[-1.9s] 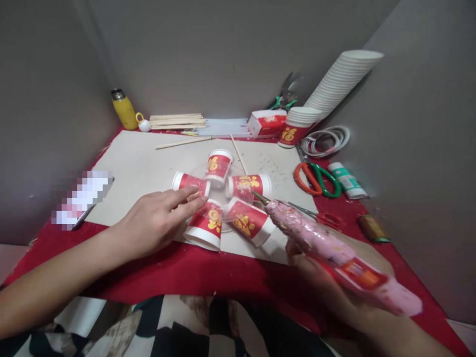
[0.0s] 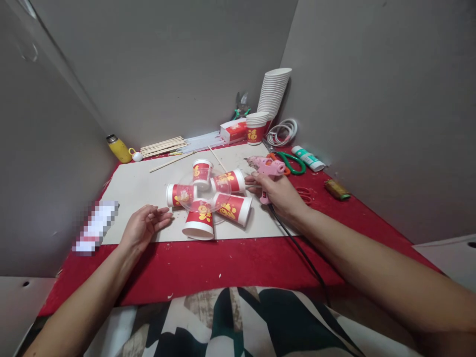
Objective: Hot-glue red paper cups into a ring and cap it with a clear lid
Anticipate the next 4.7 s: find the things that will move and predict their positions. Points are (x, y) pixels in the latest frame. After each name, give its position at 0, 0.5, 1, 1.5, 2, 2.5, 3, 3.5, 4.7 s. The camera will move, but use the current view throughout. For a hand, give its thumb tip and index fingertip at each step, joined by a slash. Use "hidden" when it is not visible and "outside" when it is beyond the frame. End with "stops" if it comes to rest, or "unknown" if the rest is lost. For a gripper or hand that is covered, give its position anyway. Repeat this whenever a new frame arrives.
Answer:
pink hot glue gun: (268, 169) (263, 174) (263, 189) (252, 188) stops
left hand: (159, 209)/(157, 210) (156, 204)/(151, 207) (154, 203)/(151, 206) (172, 225)/(168, 203) (183, 236)/(178, 206) (182, 229)/(177, 193) (188, 221)/(188, 183) (188, 220)/(190, 183) (139, 195)/(147, 191)
right hand: (250, 174)/(247, 178) (258, 181)/(266, 179) (265, 196)/(273, 188) (228, 150)/(224, 149) (225, 155)/(218, 159) (233, 187)/(219, 178) (232, 189)/(221, 184) (233, 189)/(222, 186) (224, 157)/(219, 160)

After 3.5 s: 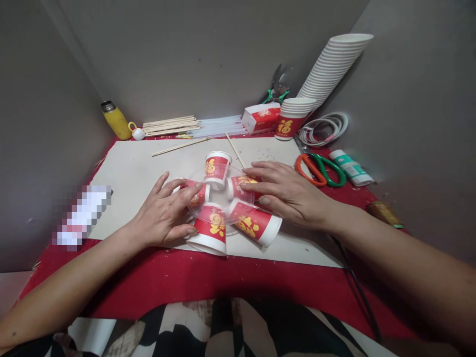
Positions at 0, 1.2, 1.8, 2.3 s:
left hand: (197, 234)/(205, 184) (135, 190)/(145, 184) (166, 218)/(174, 213) (174, 216)/(182, 214)
right hand: (259, 198)/(241, 189) (255, 153)/(242, 154) (275, 183)/(265, 174) (269, 192)/(261, 172)

